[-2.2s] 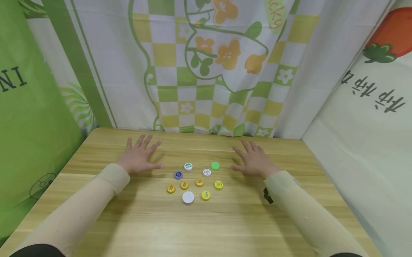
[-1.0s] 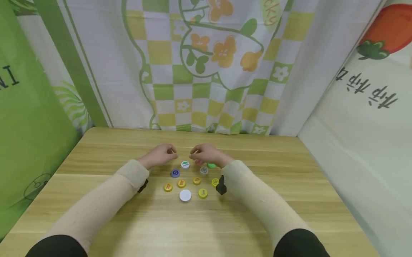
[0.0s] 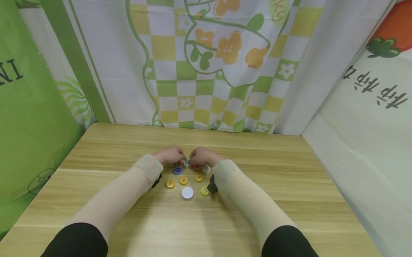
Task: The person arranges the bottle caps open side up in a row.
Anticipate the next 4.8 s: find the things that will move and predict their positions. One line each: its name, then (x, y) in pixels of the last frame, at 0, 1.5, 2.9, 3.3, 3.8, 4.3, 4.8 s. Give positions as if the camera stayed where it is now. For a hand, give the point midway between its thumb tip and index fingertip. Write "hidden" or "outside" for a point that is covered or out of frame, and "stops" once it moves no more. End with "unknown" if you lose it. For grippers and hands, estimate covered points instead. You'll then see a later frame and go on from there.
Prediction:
white bottle cap with green label: (187, 162) (185, 152) (178, 156) (176, 159) (175, 160) (172, 160) (166, 160)
left hand: (188, 160) (186, 151) (179, 154) (178, 157) (176, 158) (174, 157) (168, 157)
right hand: (193, 163) (188, 154) (185, 155) (184, 158) (182, 159) (180, 159) (175, 160)

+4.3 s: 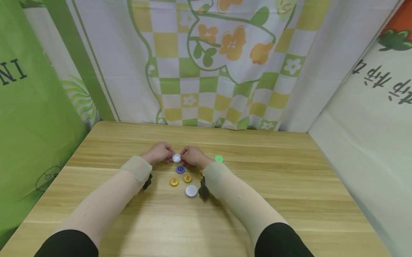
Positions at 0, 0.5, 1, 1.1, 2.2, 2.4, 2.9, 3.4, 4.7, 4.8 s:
blue bottle cap: (180, 169) (180, 169) (180, 169) (180, 169) (180, 169) (180, 169) (180, 168) (179, 163) (180, 156) (181, 156)
left hand: (178, 155) (172, 155) (169, 154) (169, 154) (179, 166) (180, 168) (181, 168) (181, 162) (181, 154) (181, 154)
right hand: (184, 157) (179, 158) (180, 158) (180, 158) (187, 166) (187, 167) (186, 169) (185, 165) (187, 156) (188, 155)

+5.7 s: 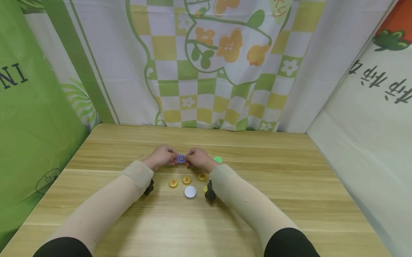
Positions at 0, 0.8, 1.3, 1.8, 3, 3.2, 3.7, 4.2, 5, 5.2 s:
left hand: (182, 156) (182, 154) (181, 155) (180, 155) (175, 153) (175, 155) (180, 154) (194, 157) (206, 162) (207, 163)
right hand: (189, 158) (188, 157) (187, 160) (187, 161) (184, 159) (185, 159) (197, 154) (211, 153) (217, 163) (216, 163)

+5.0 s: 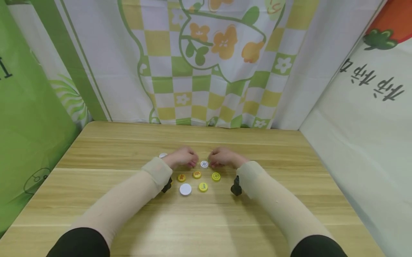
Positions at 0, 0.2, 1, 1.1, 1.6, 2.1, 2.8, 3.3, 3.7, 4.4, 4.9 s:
white bottle cap with dark logo: (204, 164) (204, 164) (197, 162) (197, 161) (193, 156) (192, 156) (190, 157) (187, 155) stops
left hand: (201, 159) (202, 160) (199, 158) (199, 158) (194, 153) (193, 156) (192, 155) (190, 152) (190, 152) (188, 149) (184, 151)
right hand: (211, 160) (210, 161) (201, 161) (201, 162) (197, 158) (196, 158) (194, 156) stops

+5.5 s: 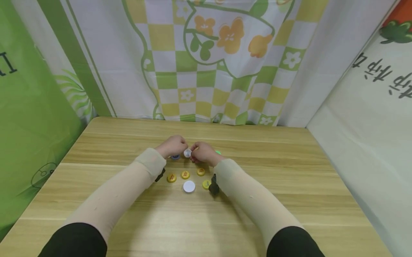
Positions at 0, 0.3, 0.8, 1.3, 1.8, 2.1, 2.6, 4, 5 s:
left hand: (188, 148) (187, 149) (184, 149) (185, 150) (185, 148) (186, 147) (193, 144) (213, 148) (216, 152)
right hand: (195, 153) (194, 154) (192, 155) (192, 154) (191, 154) (192, 154) (198, 151) (225, 148) (223, 151)

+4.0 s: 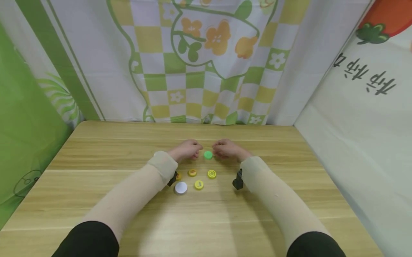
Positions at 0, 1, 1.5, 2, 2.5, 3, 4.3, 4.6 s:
green bottle cap: (208, 155) (208, 155) (206, 156) (206, 156) (204, 154) (202, 153) (195, 154) (193, 152)
left hand: (205, 148) (207, 152) (209, 152) (208, 152) (206, 150) (204, 150) (198, 151) (195, 150)
right hand: (216, 148) (214, 151) (212, 153) (211, 154) (208, 155) (205, 154) (200, 153) (199, 152)

